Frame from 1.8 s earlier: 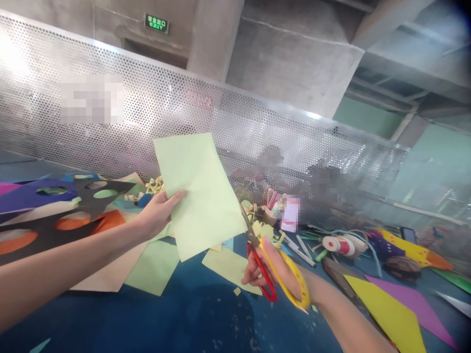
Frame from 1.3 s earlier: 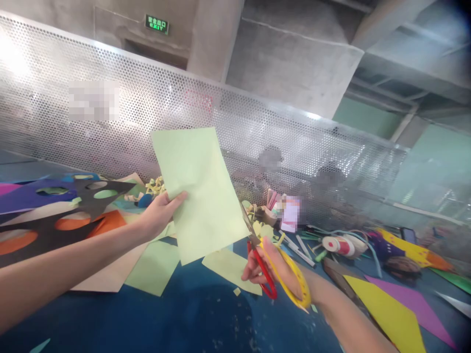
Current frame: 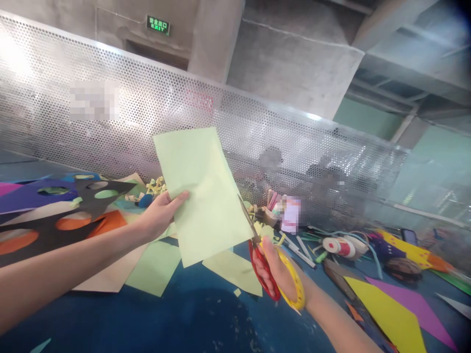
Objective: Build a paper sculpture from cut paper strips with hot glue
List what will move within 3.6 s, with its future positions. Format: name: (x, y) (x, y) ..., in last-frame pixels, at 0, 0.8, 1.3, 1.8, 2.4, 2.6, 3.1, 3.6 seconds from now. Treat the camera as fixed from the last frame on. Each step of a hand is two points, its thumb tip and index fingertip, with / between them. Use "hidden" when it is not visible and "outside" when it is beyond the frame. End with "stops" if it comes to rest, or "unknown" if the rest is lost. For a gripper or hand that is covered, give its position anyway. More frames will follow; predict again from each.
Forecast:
large light green paper sheet: (201, 195) (204, 197) (211, 206) (211, 206) (211, 205) (211, 205) (213, 206) (215, 219)
left hand: (190, 194)/(195, 189) (191, 194)/(196, 190) (196, 200)/(202, 193) (197, 200)/(202, 194) (197, 200)/(202, 194) (197, 200)/(202, 195) (196, 200)/(201, 196) (201, 210)/(207, 206)
right hand: (259, 238)/(262, 270) (258, 241)/(262, 270) (260, 241)/(240, 250) (261, 241)/(262, 274) (258, 240)/(265, 273) (260, 238)/(264, 270) (258, 238)/(263, 265) (257, 238)/(239, 250)

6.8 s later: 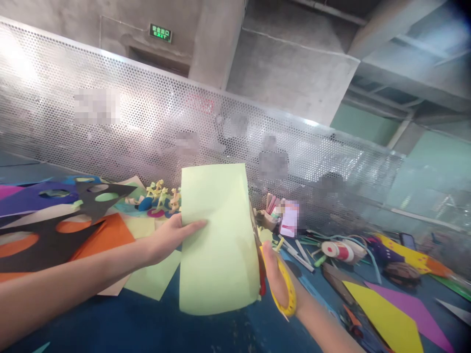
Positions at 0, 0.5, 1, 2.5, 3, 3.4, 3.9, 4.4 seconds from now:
large light green paper sheet: (218, 240) (219, 240) (219, 246) (222, 252) (223, 254) (222, 260) (224, 271) (225, 273)
left hand: (206, 222)/(212, 220) (206, 223)/(213, 219) (203, 214)/(207, 212) (210, 227)/(218, 223) (210, 228)/(218, 222) (207, 223)/(213, 218) (210, 226)/(216, 226) (211, 230)/(218, 228)
right hand: (260, 240)/(237, 241) (260, 242)/(237, 244) (258, 242)/(237, 250) unknown

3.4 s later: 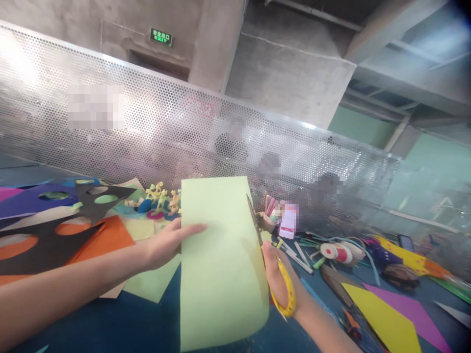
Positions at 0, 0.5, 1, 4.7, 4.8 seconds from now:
large light green paper sheet: (221, 262) (223, 273) (225, 275) (150, 257) (139, 262)
scissors with red and yellow handles: (267, 259) (270, 260) (271, 258) (326, 254) (333, 268)
left hand: (206, 225)/(212, 220) (209, 228)/(215, 228) (210, 232)/(217, 230) (162, 223)/(166, 218) (159, 227)/(166, 223)
right hand: (260, 242)/(251, 270) (264, 239)/(242, 260) (264, 240)/(259, 270) (308, 236)/(323, 256) (311, 255)/(330, 274)

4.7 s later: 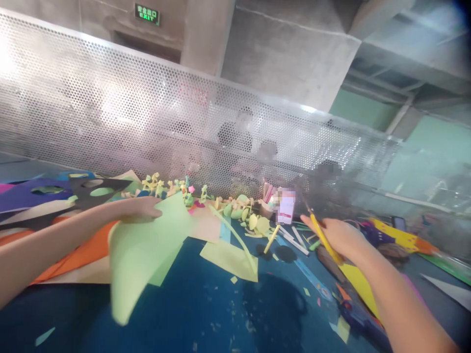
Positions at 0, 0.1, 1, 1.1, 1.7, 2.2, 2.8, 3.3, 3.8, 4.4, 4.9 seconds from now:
large light green paper sheet: (146, 245) (135, 249) (140, 248) stops
scissors with red and yellow handles: (321, 235) (327, 248) (305, 257) stops
left hand: (158, 213)/(163, 208) (156, 217)/(163, 213) (214, 211)/(223, 212) (215, 212)/(223, 213) (235, 233)/(233, 237) (225, 238)/(224, 227) (225, 235)/(224, 233) (226, 233)/(220, 231) (230, 232)/(227, 232) (231, 232)/(230, 230) (234, 233)/(233, 228)
right hand: (303, 219)/(318, 238) (306, 238)/(324, 254) (272, 260)/(269, 262) (257, 262)/(250, 258) (242, 237)/(239, 229) (239, 242)/(237, 244) (232, 242)/(232, 247) (233, 243)/(236, 245) (235, 235)/(239, 246) (235, 238)/(237, 232) (237, 239)/(233, 238)

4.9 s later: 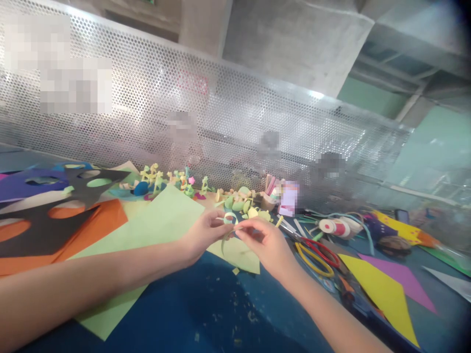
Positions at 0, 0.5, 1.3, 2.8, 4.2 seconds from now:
long light green paper strip: (231, 222) (233, 227) (237, 225) (251, 230) (245, 255)
left hand: (237, 224)/(235, 220) (241, 233)/(241, 232) (239, 228)/(233, 224) (242, 230)/(248, 232) (247, 239)/(244, 227)
right hand: (240, 231)/(235, 230) (244, 229)/(242, 221) (243, 227)/(242, 227) (255, 240)/(261, 247) (245, 227)/(247, 230)

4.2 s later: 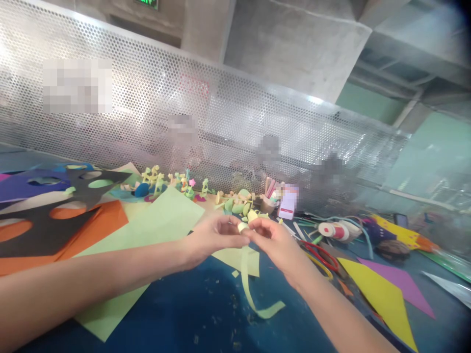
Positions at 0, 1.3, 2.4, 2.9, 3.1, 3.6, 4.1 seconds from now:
long light green paper strip: (244, 257) (223, 258) (228, 245) (220, 251) (220, 251) (221, 252) (229, 244)
left hand: (247, 241)/(244, 230) (238, 232)/(241, 234) (241, 235)/(248, 236) (238, 233)/(241, 236) (237, 233)/(240, 236) (240, 235)/(244, 232) (237, 240)/(241, 235)
right hand: (245, 230)/(247, 233) (244, 237)/(237, 231) (242, 233)/(245, 231) (242, 231)/(241, 233) (245, 227)/(242, 230) (246, 231)/(246, 235) (246, 232)/(246, 235)

